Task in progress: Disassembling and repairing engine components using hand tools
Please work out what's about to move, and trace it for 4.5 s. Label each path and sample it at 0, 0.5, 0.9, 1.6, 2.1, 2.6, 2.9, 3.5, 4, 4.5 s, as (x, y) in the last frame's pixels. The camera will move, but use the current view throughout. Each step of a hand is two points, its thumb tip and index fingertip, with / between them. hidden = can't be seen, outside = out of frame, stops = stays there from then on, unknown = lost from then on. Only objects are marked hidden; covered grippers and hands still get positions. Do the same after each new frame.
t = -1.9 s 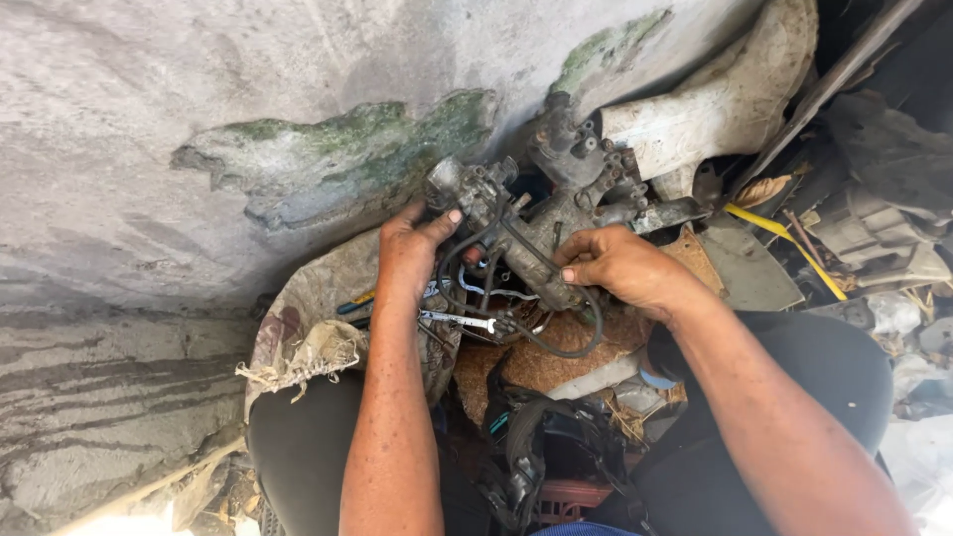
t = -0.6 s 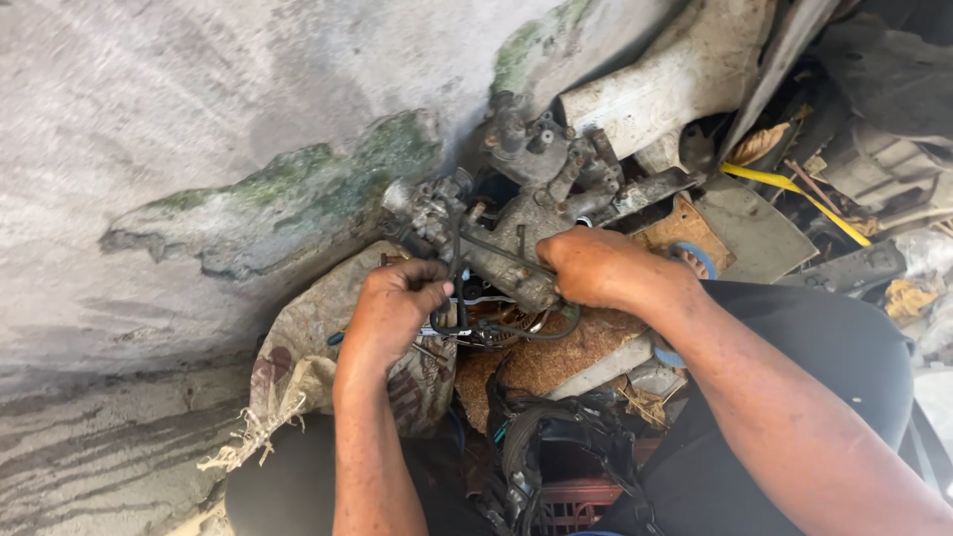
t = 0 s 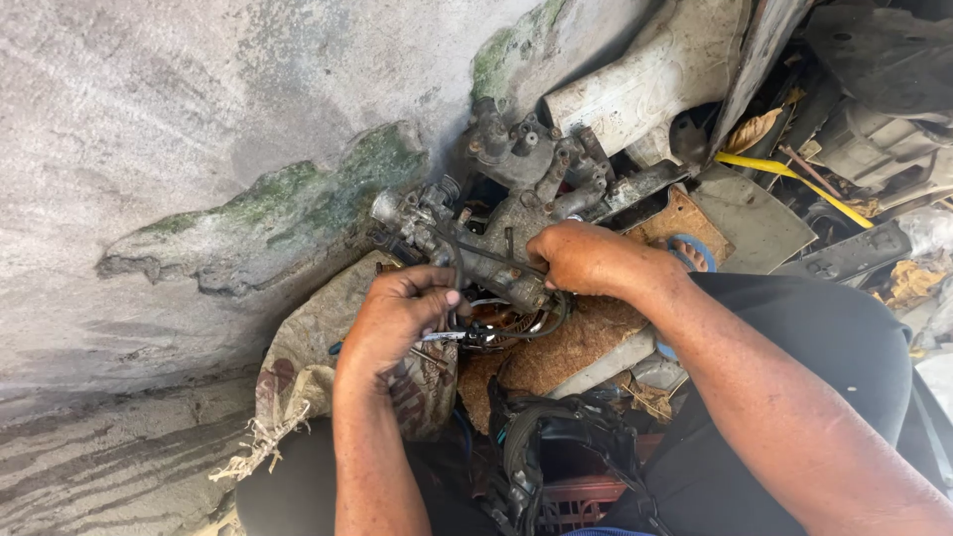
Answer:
grey metal intake manifold assembly: (506, 243) (502, 245) (502, 239) (474, 229) (502, 176) (510, 209) (492, 224) (467, 238) (468, 238) (482, 239)
long black rubber hose: (457, 298) (398, 307) (460, 305) (507, 284) (444, 294) stops
left hand: (463, 296)/(466, 280) (373, 282)/(384, 274) (461, 298)/(466, 281) (512, 299)/(514, 301) (380, 229)/(374, 220) (415, 224)/(372, 220) (415, 216)/(381, 213) (420, 246)/(379, 208) (416, 243)/(377, 206) (416, 253)/(376, 211)
right hand: (546, 286)/(543, 276) (546, 288)/(540, 278) (536, 298)/(526, 285) (482, 231)/(473, 219) (448, 243)/(456, 233) (464, 261)/(472, 257) (524, 258)/(521, 252) (458, 201)/(454, 200) (450, 200)/(457, 193) (460, 206)/(443, 186)

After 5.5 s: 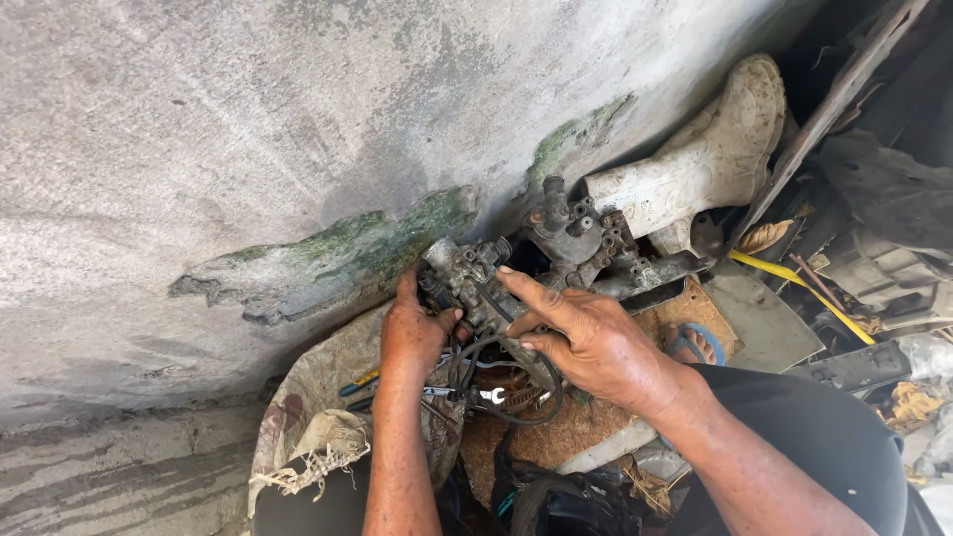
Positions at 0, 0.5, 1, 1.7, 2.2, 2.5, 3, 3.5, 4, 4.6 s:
grey metal intake manifold assembly: (514, 298) (525, 313) (532, 313) (533, 309) (537, 301) (533, 305) (549, 302) stops
long black rubber hose: (472, 360) (472, 360) (416, 349) (440, 346) (444, 326) (443, 334) (454, 380) (496, 369) stops
silver offset ring wrench: hidden hidden hidden hidden (440, 427) (440, 427) (440, 427) (531, 396) (500, 370) (442, 367)
left hand: (460, 313)/(423, 267) (459, 315)/(421, 266) (427, 323)/(406, 298) (432, 314)/(434, 305) (408, 295)/(401, 304) (414, 303)/(407, 319) (467, 332)/(466, 343) (456, 305)/(473, 297) (429, 294)/(444, 288) (414, 310)/(409, 284)
right hand: (524, 335)/(499, 264) (528, 332)/(503, 263) (558, 349)/(550, 325) (550, 351)/(559, 326) (567, 351)/(577, 342) (573, 325)/(574, 325) (594, 251)/(596, 246) (617, 343)/(606, 336) (634, 334)/(624, 322) (644, 347)/(644, 341)

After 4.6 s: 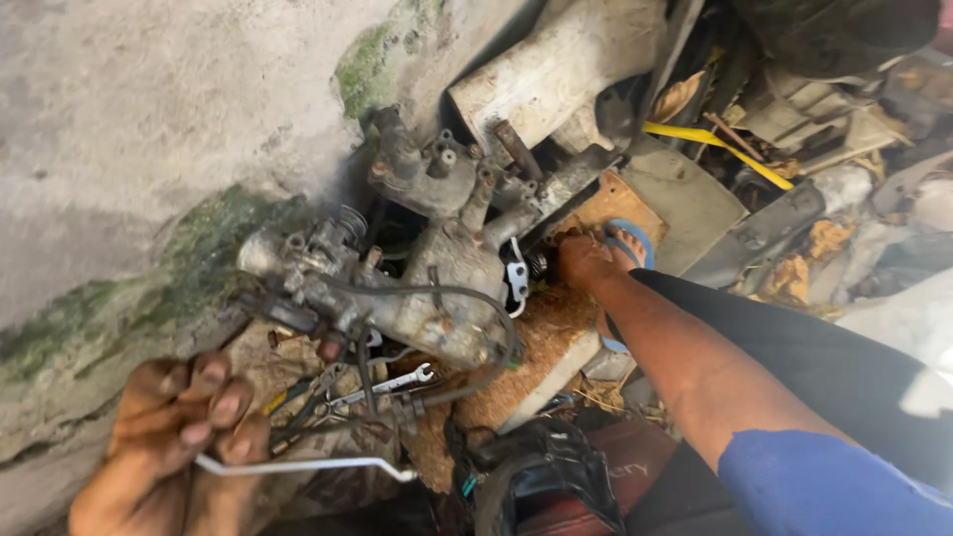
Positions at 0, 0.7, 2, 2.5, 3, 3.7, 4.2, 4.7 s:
silver offset ring wrench: (290, 466) (314, 420) (381, 415) hidden hidden hidden hidden hidden
rusty metal bracket with pin: hidden hidden (328, 300) (209, 370) (223, 404) (319, 443) (412, 456) (411, 406)
left hand: (196, 440)/(176, 400) (262, 367)/(247, 340) (362, 367)/(322, 326) (115, 419)/(171, 362) (41, 470)/(181, 377) (266, 465)/(329, 402) outside/(406, 467) (442, 508)/(405, 431)
right hand: (570, 270)/(571, 261) (580, 255)/(582, 248) (315, 201)/(299, 209) (325, 399)/(322, 371) (349, 346)/(343, 333) (350, 353)/(342, 338) (436, 386)/(395, 380) (385, 390)/(355, 349)

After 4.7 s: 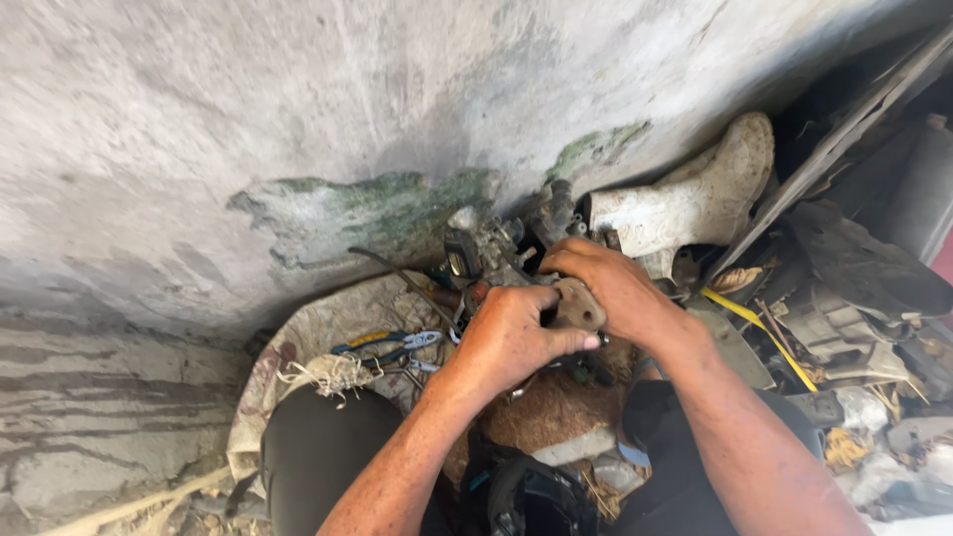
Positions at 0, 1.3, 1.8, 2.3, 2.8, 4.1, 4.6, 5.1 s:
silver offset ring wrench: hidden hidden (505, 345) (467, 326) (494, 330) (505, 347) (497, 350) (499, 352)
rusty metal bracket with pin: (575, 307) (563, 260) (522, 267) (568, 254) (541, 263) (576, 282) (572, 292) (578, 284)
left hand: (597, 345)/(570, 314) (586, 281)/(556, 282) (537, 248)/(527, 257) (496, 243)/(496, 237) (512, 236)/(517, 228) (540, 254)/(531, 217) (539, 254)/(530, 228) (545, 265)/(535, 234)
right hand: (546, 305)/(540, 273) (552, 258)/(570, 253) (534, 325)/(535, 289) (564, 292)/(566, 266) (550, 303)/(565, 281) (554, 321)/(552, 286) (571, 324)/(542, 281) (574, 283)/(557, 270)

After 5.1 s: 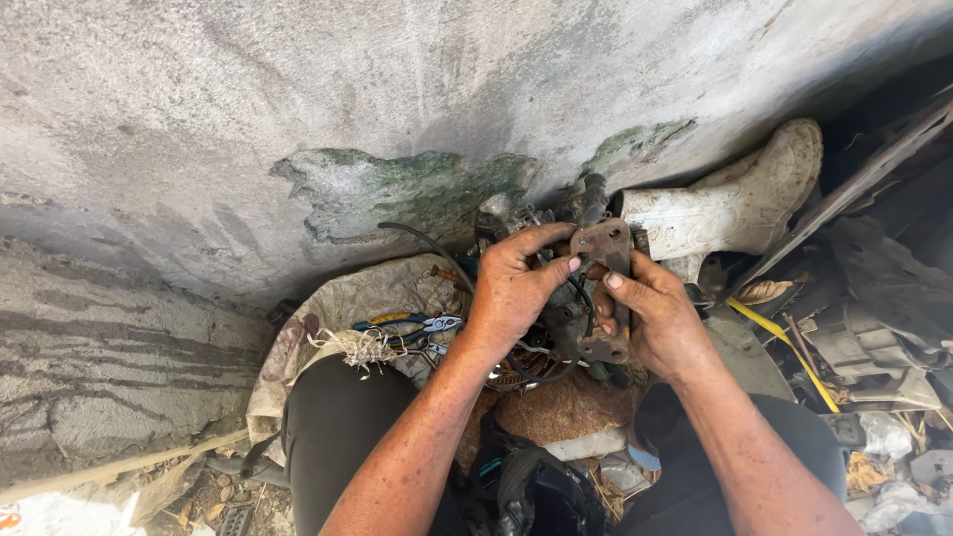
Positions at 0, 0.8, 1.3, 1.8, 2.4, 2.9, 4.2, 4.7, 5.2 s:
silver offset ring wrench: (524, 345) (528, 344) (523, 342) (524, 343) (524, 343) (519, 338) (617, 267) (582, 269) (582, 260)
rusty metal bracket with pin: (612, 283) (600, 267) (597, 264) (582, 267) (563, 261) (529, 253) (474, 283) (489, 294) (504, 298)
left hand: (579, 260)/(571, 229) (565, 254)/(565, 230) (562, 257)/(566, 236) (565, 249)/(564, 229) (533, 239)/(553, 219) (522, 234)/(512, 203) (425, 214)/(458, 198) (468, 214)/(497, 208) (486, 208)/(501, 219)
right hand: (607, 282)/(590, 267) (598, 276)/(590, 276) (601, 278)/(590, 279) (581, 286)/(587, 255) (566, 282)/(572, 251) (543, 279)/(542, 240) (626, 286)/(622, 294) (594, 286)/(591, 281) (589, 282)/(586, 275)

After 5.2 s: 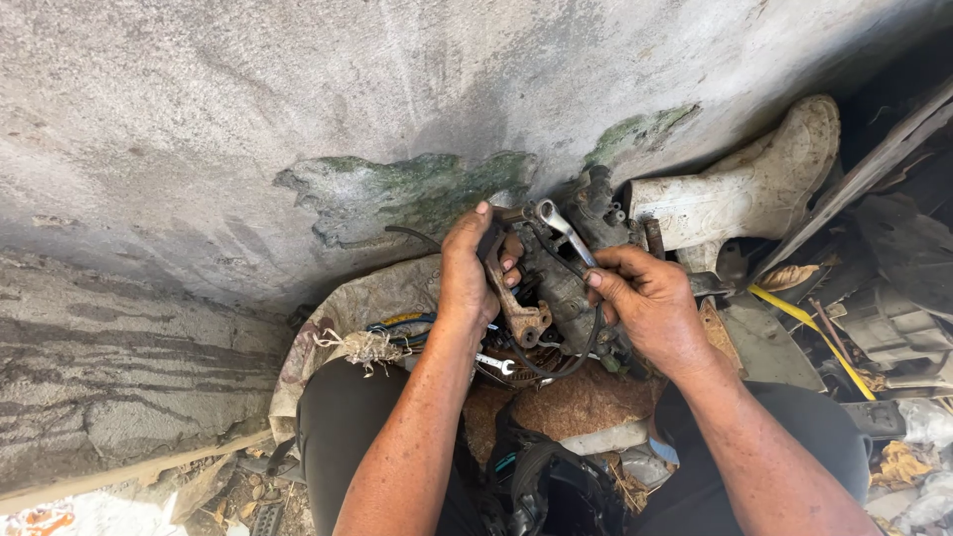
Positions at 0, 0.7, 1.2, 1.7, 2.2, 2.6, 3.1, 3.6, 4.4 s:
silver offset ring wrench: (582, 253) (599, 251) (585, 252) (634, 215) (580, 268) (577, 264) (572, 267) (646, 208) (559, 262)
rusty metal bracket with pin: (506, 295) (504, 301) (537, 336) (542, 331) (509, 300) stops
left hand: (484, 207)/(500, 217) (468, 205)/(512, 223) (526, 239)/(568, 262) (523, 253)/(560, 269) (492, 214)/(510, 247) (499, 211)/(511, 248) (490, 209)/(522, 242) (492, 210)/(524, 239) (484, 209)/(520, 241)
right hand: (590, 275)/(588, 268) (591, 275)/(591, 260) (564, 271)/(558, 251) (606, 242)/(603, 230) (582, 281)/(582, 261) (585, 279)/(578, 249) (588, 285)/(567, 266) (646, 231)/(646, 186) (569, 282)/(557, 244)

